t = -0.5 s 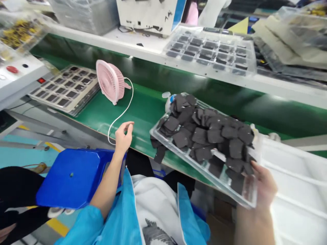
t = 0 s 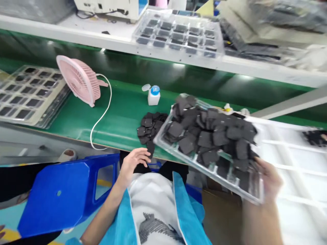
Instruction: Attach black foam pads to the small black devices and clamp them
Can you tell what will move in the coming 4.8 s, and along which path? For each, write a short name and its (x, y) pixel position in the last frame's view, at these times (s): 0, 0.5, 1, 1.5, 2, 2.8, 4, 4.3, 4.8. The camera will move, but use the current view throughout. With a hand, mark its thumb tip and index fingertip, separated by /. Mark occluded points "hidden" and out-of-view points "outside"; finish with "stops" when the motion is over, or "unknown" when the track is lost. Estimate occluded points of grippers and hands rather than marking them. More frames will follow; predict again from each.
clear plastic tray of black pads: (162, 137) (151, 139) (121, 129) (121, 121) (134, 125) (151, 126) (133, 136) (125, 139) (115, 152)
large handful of black pads: (152, 128) hidden hidden hidden hidden (201, 111) hidden hidden hidden
small bunch of black pads: hidden hidden hidden hidden hidden hidden (194, 108) (194, 108) (185, 107)
left hand: (138, 157)/(146, 150) (114, 149)/(119, 147) (84, 146)/(89, 138) (89, 136)/(93, 128) (104, 140)/(108, 134) (132, 134)/(132, 127) (109, 146)/(113, 137) (99, 153)/(101, 142) (87, 168)/(85, 157)

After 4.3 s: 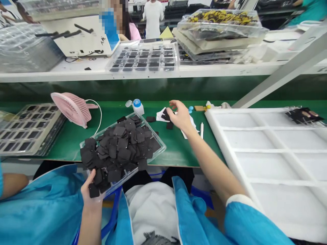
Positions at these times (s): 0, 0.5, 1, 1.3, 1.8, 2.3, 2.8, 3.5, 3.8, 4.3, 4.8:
clear plastic tray of black pads: (121, 153) (114, 169) (115, 166) (114, 165) (120, 163) (119, 160) (113, 161) (114, 160) (114, 159) (115, 159) (107, 162)
small bunch of black pads: (166, 114) (167, 114) (166, 114) (165, 116) (135, 133) hidden hidden hidden hidden hidden hidden
couple of black pads: (170, 126) (170, 126) (170, 126) (170, 126) (170, 126) (170, 126) (172, 122) (170, 121) (169, 119) (140, 153) hidden
cluster of black pads: hidden (150, 135) (150, 135) (150, 135) (150, 135) (150, 135) (150, 135) (150, 135) (150, 135) (150, 135) (142, 133)
left hand: (94, 171)/(95, 160) (84, 188)/(82, 177) (86, 184)/(89, 173) (85, 185)/(86, 174) (90, 181)/(91, 170) (88, 180)/(90, 170) (83, 182)/(84, 171) (85, 182)/(85, 169) (85, 182)/(86, 170) (83, 181)/(86, 170) (77, 187)/(78, 174)
right hand: (168, 110)/(168, 104) (165, 119)/(164, 110) (164, 118)/(163, 116) (163, 120)/(162, 118) (130, 135)/(132, 134) (140, 124)/(137, 128) (169, 125)/(171, 114) (169, 126)/(171, 121) (169, 124)/(172, 119) (142, 155)/(142, 150) (141, 146)/(141, 127)

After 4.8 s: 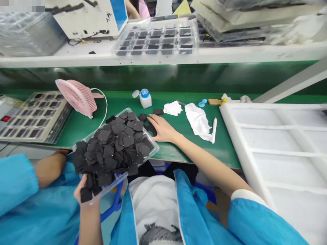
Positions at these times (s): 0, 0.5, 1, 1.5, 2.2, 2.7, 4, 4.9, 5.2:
clear plastic tray of black pads: (112, 152) (107, 158) (104, 160) (115, 151) (117, 140) (113, 136) (105, 135) (107, 132) (111, 132)
cluster of black pads: (149, 125) (143, 123) (136, 125) (152, 113) hidden hidden hidden hidden hidden
black square pad: hidden hidden hidden (159, 151) (159, 151) (161, 138) (161, 141) (137, 139) (140, 141)
left hand: (84, 174)/(85, 162) (78, 176)/(77, 166) (75, 182)/(72, 172) (85, 174)/(86, 163) (87, 161)/(90, 151) (86, 155)/(89, 147) (79, 157)/(82, 149) (79, 154)/(83, 147) (85, 153)/(87, 148)
right hand: (147, 139)/(147, 119) (148, 121)/(152, 123) (132, 127)/(134, 121) (144, 114)/(148, 117) (135, 100)/(131, 97) (156, 142)/(160, 127) (154, 138)/(161, 142) (133, 141)/(136, 135) (136, 142)/(141, 140)

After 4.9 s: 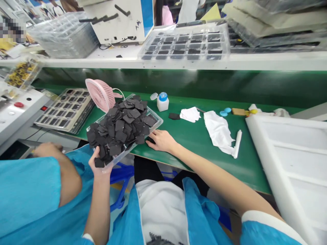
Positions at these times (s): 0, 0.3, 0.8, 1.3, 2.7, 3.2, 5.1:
clear plastic tray of black pads: (123, 129) (126, 130) (135, 127) (131, 126) (155, 147) (170, 149) (172, 39)
black square pad: (150, 140) (153, 143) (126, 150) hidden hidden hidden hidden
black square pad: (149, 139) (151, 142) (126, 149) hidden hidden hidden hidden
black rectangular pad: (175, 116) (175, 116) (175, 116) (175, 116) (199, 141) (228, 148) (236, 14)
left hand: (97, 146)/(100, 140) (101, 146)/(104, 142) (113, 143)/(117, 141) (113, 142)/(117, 136) (127, 148)/(127, 140) (134, 134)/(139, 129) (135, 35)/(129, 44)
right hand: (146, 141)/(149, 137) (149, 144)/(154, 142) (118, 152)/(128, 150) (118, 146)/(118, 134) (195, 140)/(195, 140) (227, 148)/(221, 145) (233, 20)/(229, 21)

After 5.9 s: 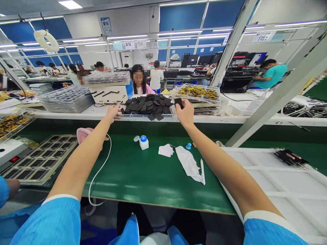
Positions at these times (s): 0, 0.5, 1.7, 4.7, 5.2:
black rectangular pad: (178, 103) (166, 121) (162, 165) (160, 162) (160, 162)
left hand: (122, 103)/(121, 107) (135, 129)/(134, 128) (144, 177)/(142, 177) (143, 175)/(144, 176) (143, 177)/(146, 177)
right hand: (177, 105)/(178, 103) (167, 124)/(167, 122) (163, 166)/(165, 166) unknown

